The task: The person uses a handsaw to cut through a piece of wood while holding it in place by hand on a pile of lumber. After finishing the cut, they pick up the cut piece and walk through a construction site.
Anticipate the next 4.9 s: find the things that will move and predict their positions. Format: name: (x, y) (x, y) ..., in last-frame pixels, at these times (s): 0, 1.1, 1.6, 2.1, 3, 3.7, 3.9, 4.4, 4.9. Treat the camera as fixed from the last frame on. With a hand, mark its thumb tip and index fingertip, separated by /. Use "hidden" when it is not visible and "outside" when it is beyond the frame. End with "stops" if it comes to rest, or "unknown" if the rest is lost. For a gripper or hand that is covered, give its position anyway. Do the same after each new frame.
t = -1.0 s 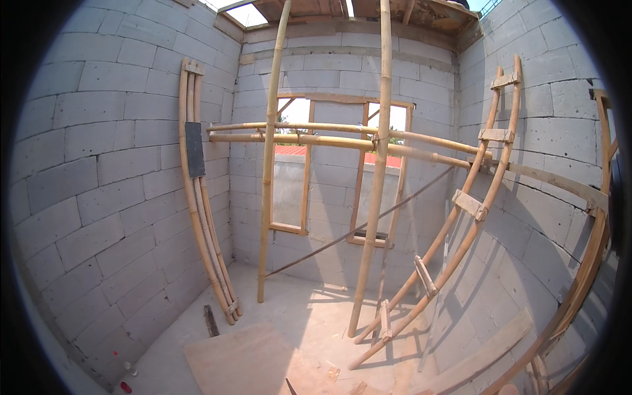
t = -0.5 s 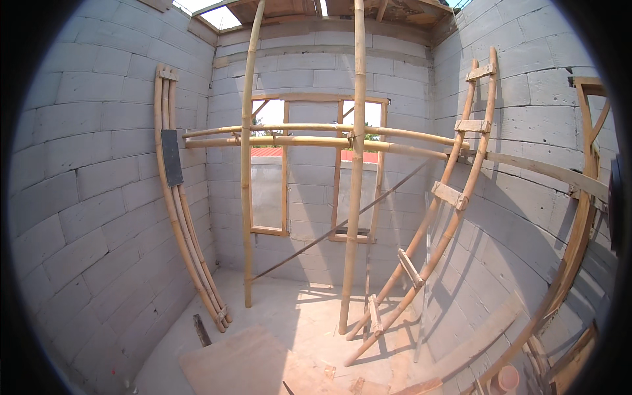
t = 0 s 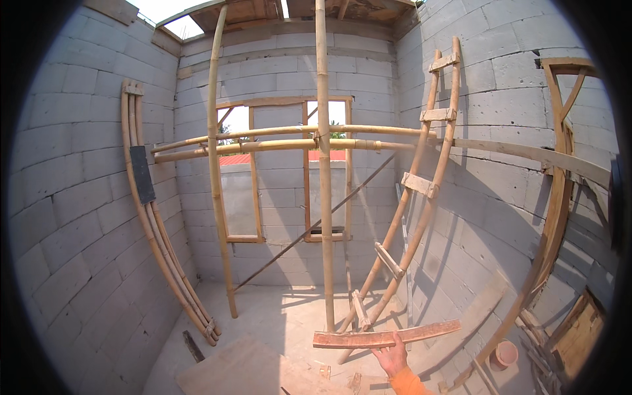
short reddish wooden plank: (387, 338) (387, 315) (389, 314) (386, 292) (371, 102) hidden hidden hidden hidden
right hand: (395, 334)/(389, 333) (401, 309)/(393, 307) (402, 308)/(393, 306) (395, 287)/(387, 287) (378, 121)/(382, 131) (376, 383)/(375, 384) outside outside outside

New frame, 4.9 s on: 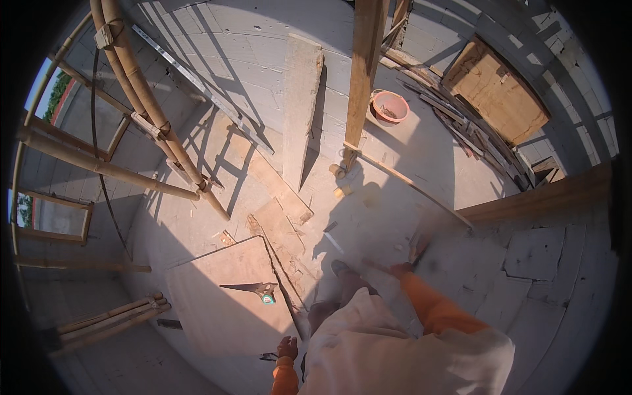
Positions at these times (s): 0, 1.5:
left hand: (291, 340)/(285, 338) (343, 373)/(344, 373)
right hand: (378, 265)/(380, 268) (344, 338)/(348, 332)

